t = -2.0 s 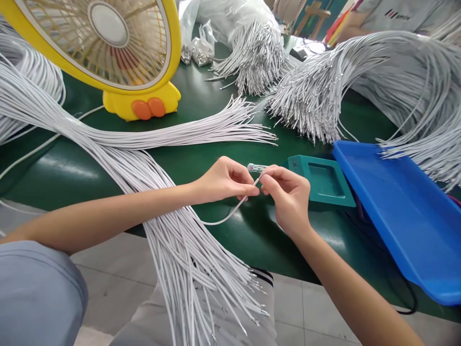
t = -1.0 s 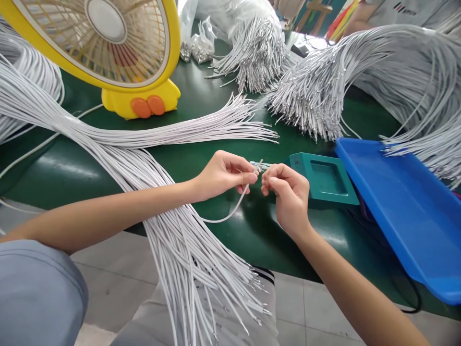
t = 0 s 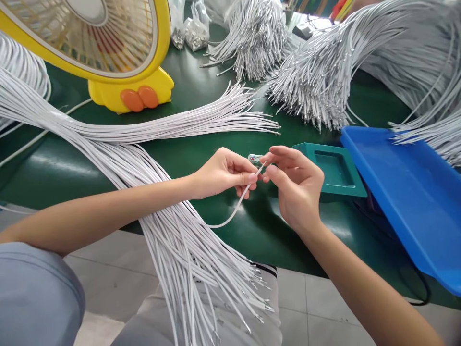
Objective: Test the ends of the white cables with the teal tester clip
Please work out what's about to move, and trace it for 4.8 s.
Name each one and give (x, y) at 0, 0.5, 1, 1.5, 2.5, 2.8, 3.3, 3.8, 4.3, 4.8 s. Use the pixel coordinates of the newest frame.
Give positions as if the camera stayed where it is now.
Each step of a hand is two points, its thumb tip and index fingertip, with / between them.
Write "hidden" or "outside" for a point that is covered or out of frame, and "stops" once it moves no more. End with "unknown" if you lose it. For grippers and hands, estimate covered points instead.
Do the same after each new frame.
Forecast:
white cable: (234, 212) (237, 213) (237, 211) (236, 212) (239, 213) (239, 211) (236, 214) (229, 203) stops
left hand: (270, 181)/(261, 183) (270, 187)/(260, 185) (269, 175)/(261, 178) (268, 179)/(262, 182) (269, 183)/(261, 182) (269, 186)/(260, 182) (269, 184)/(257, 187) (251, 164)/(250, 168) (248, 166)/(255, 156) (248, 168)/(250, 160)
right hand: (266, 166)/(269, 149) (264, 166)/(265, 163) (276, 166)/(270, 158) (266, 168)/(263, 172) (275, 166)/(266, 165) (263, 168)/(262, 174) (261, 172)/(261, 179) (265, 169)/(269, 184) (269, 167)/(273, 161) (270, 164)/(271, 167)

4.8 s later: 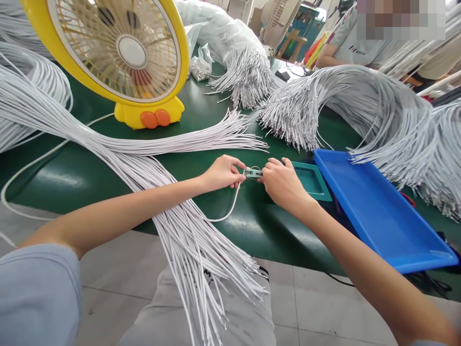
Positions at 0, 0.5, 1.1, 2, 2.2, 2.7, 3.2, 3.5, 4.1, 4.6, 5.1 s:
white cable: (231, 210) (231, 209) (233, 209) (235, 232) (238, 234) (226, 245) (234, 253) (240, 250) (240, 238) stops
white cable: hidden hidden hidden hidden hidden hidden hidden (187, 171) (230, 202) (235, 209) (234, 209)
left hand: (245, 179)/(247, 173) (246, 179)/(246, 173) (250, 172)/(252, 164) (267, 218)/(261, 222) (270, 234)/(267, 223) (203, 143)/(206, 147) (209, 143)/(208, 144) (257, 183)/(250, 187) (263, 191)/(253, 196) (265, 189)/(260, 189) (264, 190)/(256, 190)
right hand: (262, 177)/(263, 179) (260, 176)/(263, 177) (282, 159)/(273, 154) (241, 189)/(235, 191) (238, 209)/(237, 211) (240, 248)/(223, 247) (239, 253)/(228, 258) (232, 242)/(226, 249) (264, 176)/(258, 177) (257, 181)/(265, 163) (254, 183)/(260, 171)

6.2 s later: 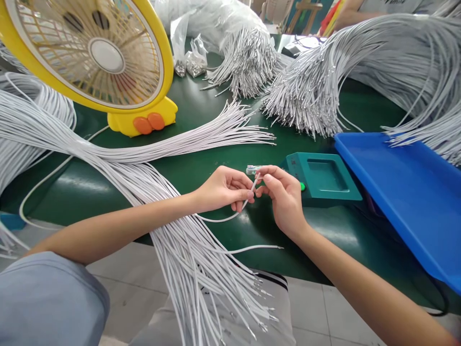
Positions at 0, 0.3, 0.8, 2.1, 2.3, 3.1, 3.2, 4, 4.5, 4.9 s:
left hand: (261, 197)/(255, 196) (264, 195)/(257, 195) (258, 181)/(251, 182) (264, 203)/(251, 199) (264, 201)/(255, 198) (263, 207)/(254, 197) (264, 206)/(254, 197) (259, 190)/(257, 193) stops
right hand: (263, 175)/(258, 177) (257, 177)/(257, 185) (264, 178)/(263, 185) (254, 183)/(257, 190) (257, 184)/(259, 191) (256, 180)/(256, 189) (257, 181)/(257, 190) (269, 179)/(256, 171) (267, 176)/(260, 179) (264, 176)/(256, 172)

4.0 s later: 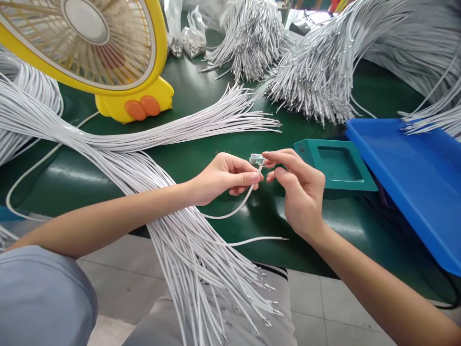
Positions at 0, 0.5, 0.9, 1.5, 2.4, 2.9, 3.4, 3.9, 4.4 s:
left hand: (266, 179)/(262, 183) (265, 180)/(261, 182) (266, 181)/(262, 185) (269, 182)/(262, 185) (265, 171)/(259, 173) (259, 180)/(257, 183) (250, 167)/(260, 150) (247, 169)/(255, 155) (249, 171)/(252, 159)
right hand: (277, 167)/(262, 158) (275, 164)/(266, 167) (272, 163)/(262, 159) (262, 166)/(262, 176) (269, 170)/(264, 156) (264, 171)/(265, 182) (274, 164)/(276, 159) (274, 165)/(277, 163) (275, 164)/(276, 166)

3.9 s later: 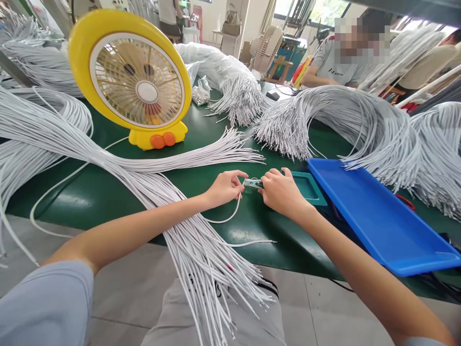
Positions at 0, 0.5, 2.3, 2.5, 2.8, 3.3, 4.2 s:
white cable: (231, 216) (232, 216) (244, 251) (238, 245) (236, 250) (235, 252) (241, 242)
white cable: hidden hidden hidden hidden hidden (189, 177) (195, 190)
left hand: (243, 189)/(249, 180) (244, 191)/(246, 182) (289, 268)/(278, 262) (276, 225)/(268, 221) (211, 165)/(209, 167) (233, 174)/(229, 179) (250, 194)/(246, 190)
right hand: (261, 187)/(264, 186) (263, 187)/(263, 188) (244, 215)/(234, 219) (241, 234)/(234, 237) (242, 248)/(228, 251) (242, 247)/(227, 249) (250, 188)/(246, 186)

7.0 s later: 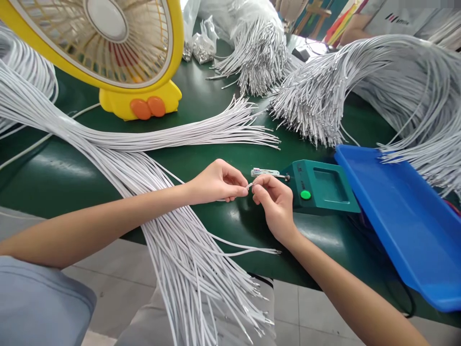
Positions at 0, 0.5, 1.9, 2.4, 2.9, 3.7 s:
right hand: (254, 184)/(255, 192) (252, 187)/(256, 176) (252, 185)/(257, 179) (259, 187)/(260, 177) (251, 187)/(256, 173) (262, 188)/(256, 177)

